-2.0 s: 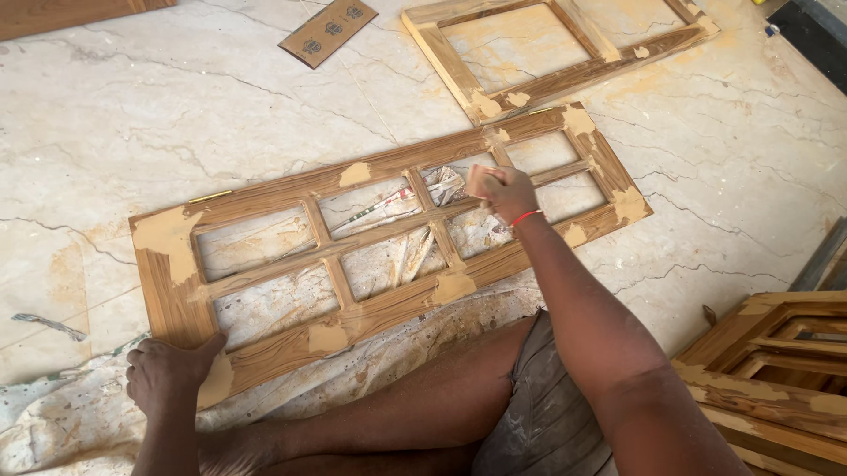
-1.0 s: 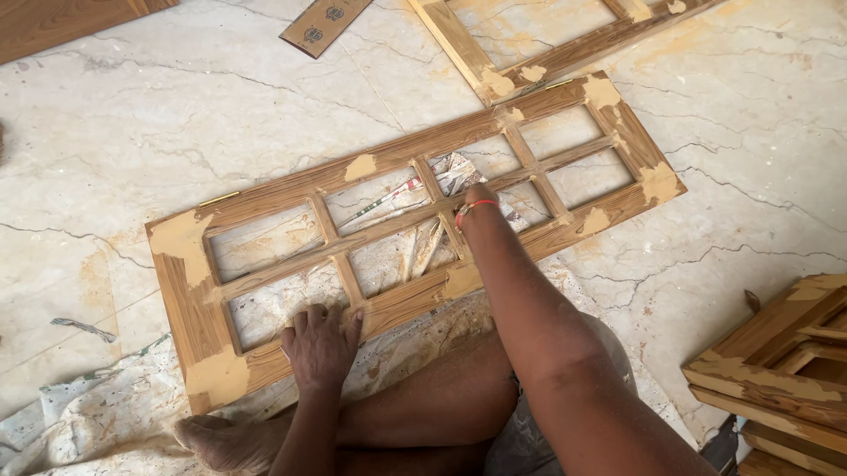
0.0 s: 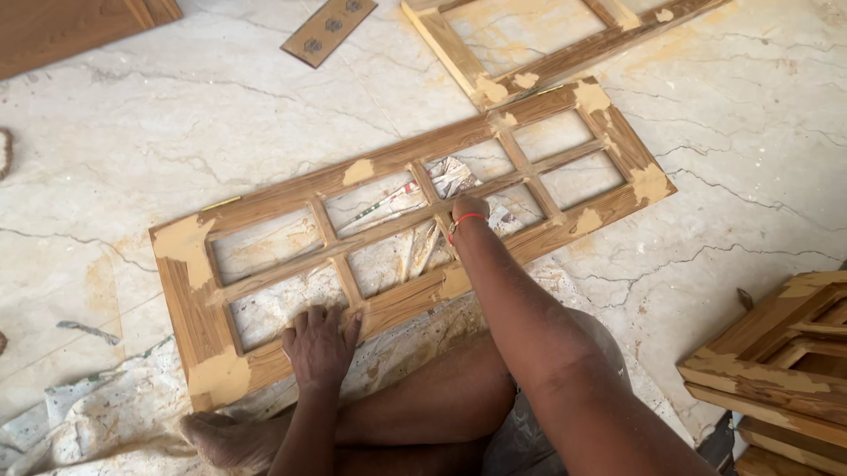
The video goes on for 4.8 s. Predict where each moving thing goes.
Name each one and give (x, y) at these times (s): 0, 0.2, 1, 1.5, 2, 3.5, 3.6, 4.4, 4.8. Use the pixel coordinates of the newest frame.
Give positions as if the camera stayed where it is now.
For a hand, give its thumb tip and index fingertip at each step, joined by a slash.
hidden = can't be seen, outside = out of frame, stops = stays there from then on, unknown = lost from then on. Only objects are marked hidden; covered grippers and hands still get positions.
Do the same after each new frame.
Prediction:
left hand: (359, 315)/(337, 310) (378, 326)/(334, 303) (379, 341)/(336, 300) stops
right hand: (459, 190)/(454, 197) (422, 205)/(435, 209) (481, 183)/(493, 189) (502, 188)/(505, 199) (496, 177)/(506, 173) (499, 189)/(503, 193) (501, 188)/(506, 188) (513, 189)/(522, 176) (519, 175)/(526, 172)

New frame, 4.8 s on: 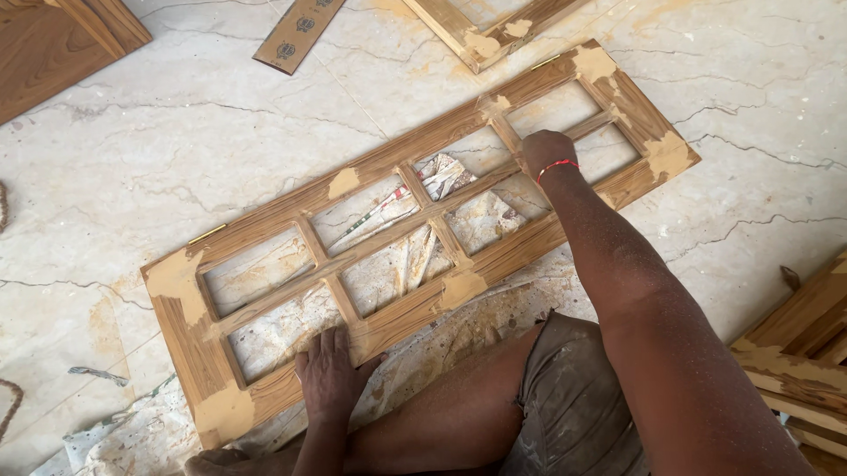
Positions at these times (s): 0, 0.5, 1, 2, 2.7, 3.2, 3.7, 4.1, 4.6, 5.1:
small folded piece of sandpaper: (521, 152) (514, 158) (513, 158) (489, 176) (456, 182) (460, 185) (467, 182) stops
left hand: (385, 358)/(338, 327) (385, 359)/(339, 328) (385, 360)/(340, 329) (393, 358)/(351, 327) (397, 352)/(353, 325) (397, 355)/(349, 327) (399, 359)/(352, 325) stops
right hand: (527, 162)/(535, 158) (515, 176)/(522, 167) (516, 164)/(522, 156) (490, 193)/(494, 173) (463, 204)/(464, 197) (459, 200)/(461, 195) (471, 203)/(476, 188) (475, 205)/(475, 192) (473, 208)/(476, 195) (481, 200)/(486, 193)

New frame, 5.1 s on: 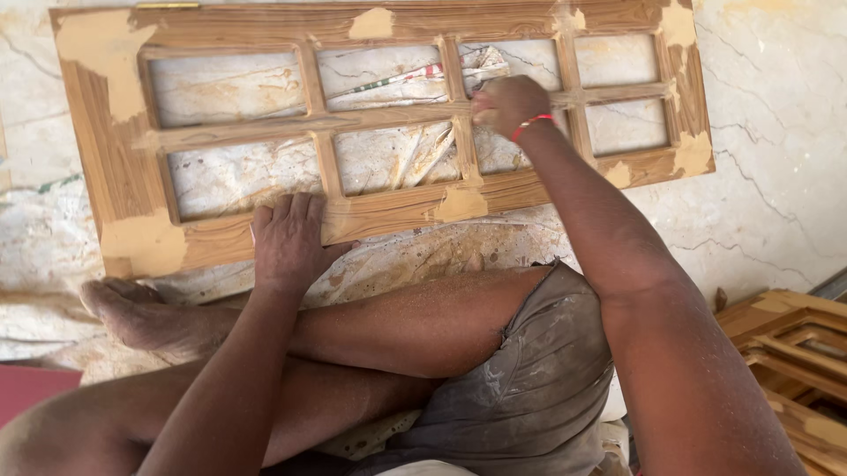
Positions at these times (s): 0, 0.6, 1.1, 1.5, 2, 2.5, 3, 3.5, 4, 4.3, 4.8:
small folded piece of sandpaper: (483, 103) (496, 103) (519, 108) (511, 109) (527, 102) (571, 112) (596, 107) (579, 108) (594, 101) (596, 98) (584, 134)
right hand: (486, 124)/(493, 120) (494, 121)/(504, 110) (491, 119)/(508, 118) (488, 125)/(504, 118) (507, 115)/(529, 118) (577, 105)/(595, 111) (580, 123)/(610, 121) (575, 99)/(586, 109) (587, 102)/(600, 114) (575, 103)/(589, 107) (578, 149)/(597, 145)

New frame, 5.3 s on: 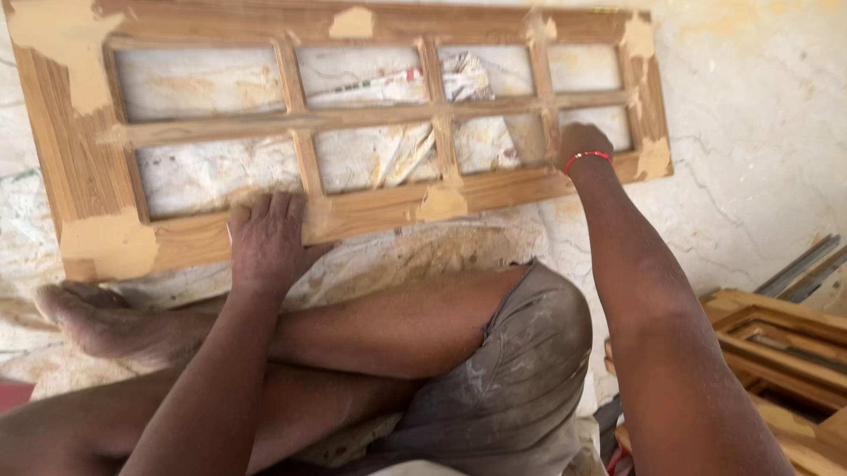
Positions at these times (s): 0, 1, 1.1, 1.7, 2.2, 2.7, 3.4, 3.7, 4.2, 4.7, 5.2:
small folded piece of sandpaper: (559, 139) (543, 174) (532, 177) (511, 186) (492, 178) (470, 174) (470, 152) (466, 202) (464, 194) stops
right hand: (551, 144)/(568, 151) (539, 183)/(531, 163) (540, 190)/(529, 173) (515, 186)/(502, 175) (484, 184)/(478, 177) (470, 187)/(465, 172) (475, 159)/(462, 143) (483, 224)/(460, 203) (490, 202)/(454, 186) (476, 195)/(447, 174) (489, 190)/(468, 174)

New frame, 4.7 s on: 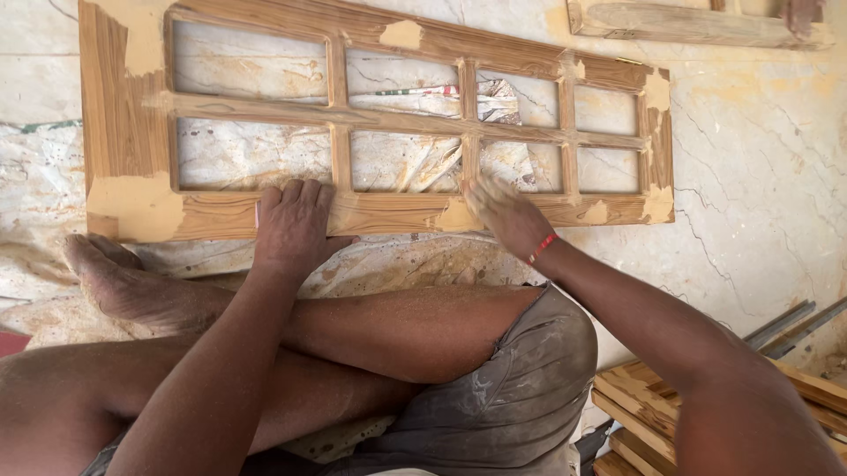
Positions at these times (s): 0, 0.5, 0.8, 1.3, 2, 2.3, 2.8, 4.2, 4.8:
small folded piece of sandpaper: (475, 194) (477, 200) (478, 204) (495, 215) hidden hidden hidden hidden hidden
left hand: (357, 245)/(324, 189) (359, 249)/(327, 188) (359, 245)/(325, 188) (357, 250)/(325, 191) (263, 197)/(240, 148) (138, 173)/(62, 135) (152, 176)/(75, 146) (103, 126)/(99, 148) (78, 98)/(92, 153)
right hand: (490, 207)/(465, 183) (502, 203)/(483, 186) (482, 227)/(470, 191) (505, 263)/(478, 215) (470, 256)/(447, 219) (321, 265)/(282, 224) (300, 263)/(258, 231) (264, 256)/(221, 223) (285, 265)/(242, 236)

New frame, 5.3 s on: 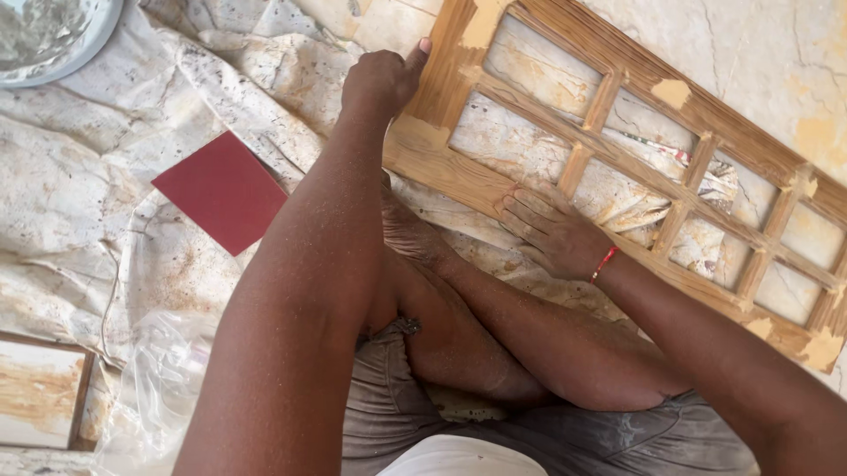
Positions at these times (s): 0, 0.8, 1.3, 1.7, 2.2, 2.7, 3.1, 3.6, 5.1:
small folded piece of sandpaper: (510, 202) (456, 173) (423, 155) (422, 164) (441, 112) (461, 56) (465, 79) hidden hidden
left hand: (421, 44)/(395, 96) (421, 39)/(396, 91) (417, 29)/(395, 78) outside/(403, 51) outside (373, 4)/(382, 9) (399, 41)/(396, 53) (401, 49)/(404, 69) (401, 27)/(406, 71)
right hand: (502, 244)/(484, 206) (401, 195)/(378, 161) (422, 202)/(412, 156) (437, 212)/(423, 164) (419, 159)/(412, 104) (431, 106)/(441, 66) (429, 127)/(457, 75) (423, 190)/(440, 151) (421, 140)/(457, 79)

